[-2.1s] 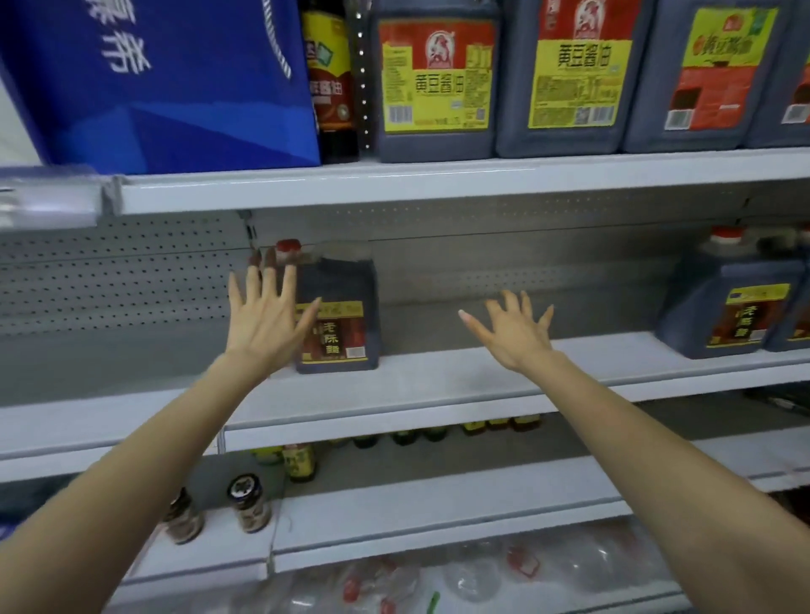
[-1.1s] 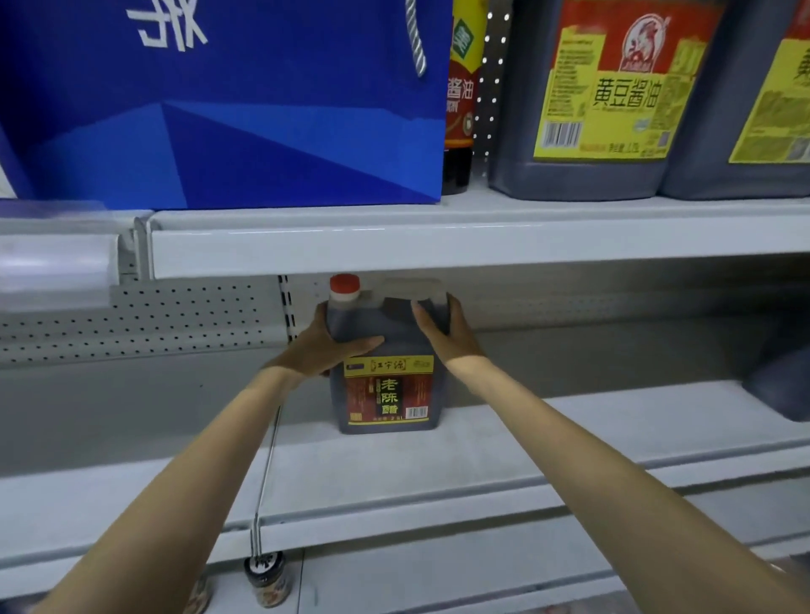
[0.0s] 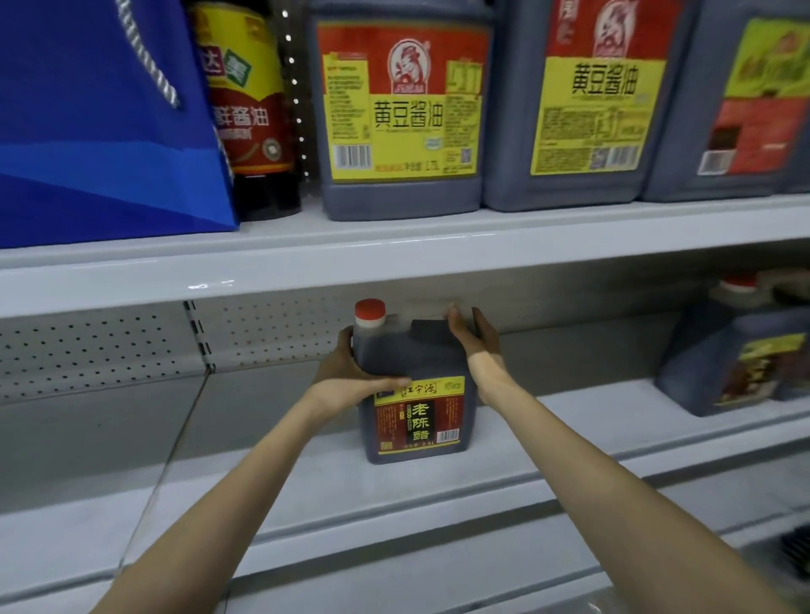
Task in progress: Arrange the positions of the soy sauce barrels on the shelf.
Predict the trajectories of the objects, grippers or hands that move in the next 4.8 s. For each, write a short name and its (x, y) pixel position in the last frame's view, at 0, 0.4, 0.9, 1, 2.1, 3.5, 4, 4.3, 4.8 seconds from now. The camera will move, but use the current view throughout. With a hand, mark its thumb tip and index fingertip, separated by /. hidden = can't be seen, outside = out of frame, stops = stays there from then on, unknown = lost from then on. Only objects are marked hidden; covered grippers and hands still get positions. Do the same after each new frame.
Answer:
dark vinegar jug with red cap: (416, 386) (495, 381) (570, 378) (585, 376) (647, 368) (618, 370) stops
left hand: (407, 383)/(369, 332) (499, 374)/(472, 360) (585, 369)/(553, 367) (601, 366)/(569, 364) (682, 355)/(664, 349) (765, 346)/(725, 291) (734, 345)/(700, 281) (743, 345)/(701, 282) (785, 343)/(733, 322)
right hand: (450, 311)/(462, 306) (537, 309)/(542, 314) (654, 304)/(653, 314) (688, 301)/(695, 314) (712, 309)/(744, 277) outside (772, 358)/(802, 298) (766, 358)/(802, 296) (798, 377)/outside

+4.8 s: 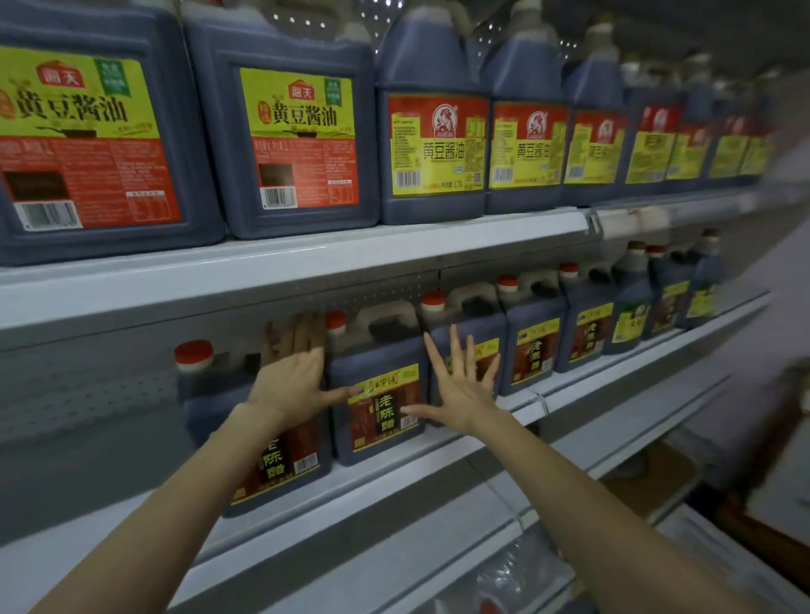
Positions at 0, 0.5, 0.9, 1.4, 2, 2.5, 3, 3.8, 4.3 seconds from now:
left hand: (359, 384)/(328, 365) (479, 340)/(457, 288) (474, 350)/(444, 298) (489, 338)/(446, 289) (532, 358)/(526, 312) (530, 357)/(534, 315) (616, 322)/(623, 288) (630, 319)/(639, 280) (650, 314)/(675, 279)
right hand: (401, 412)/(428, 335) (499, 354)/(541, 300) (487, 346)/(524, 298) (538, 341)/(550, 298) (567, 339)/(585, 291) (569, 335)/(570, 287) (646, 310)/(648, 274) (643, 325)/(647, 281) (715, 268)/(715, 255)

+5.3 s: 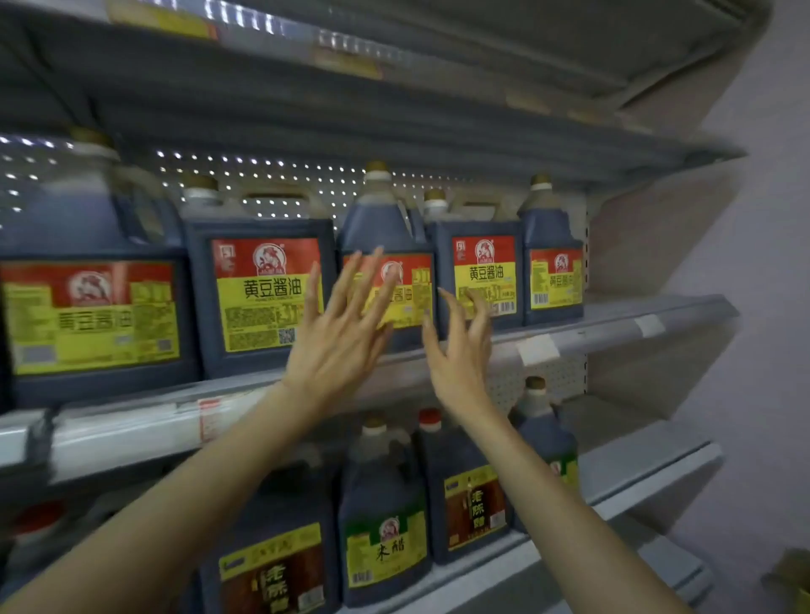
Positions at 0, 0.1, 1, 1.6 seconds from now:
left hand: (391, 324)/(387, 266) (342, 313)/(334, 255) (65, 341)/(67, 263) outside
right hand: (426, 315)/(440, 286) (380, 301)/(406, 261) (104, 333)/(130, 258) outside

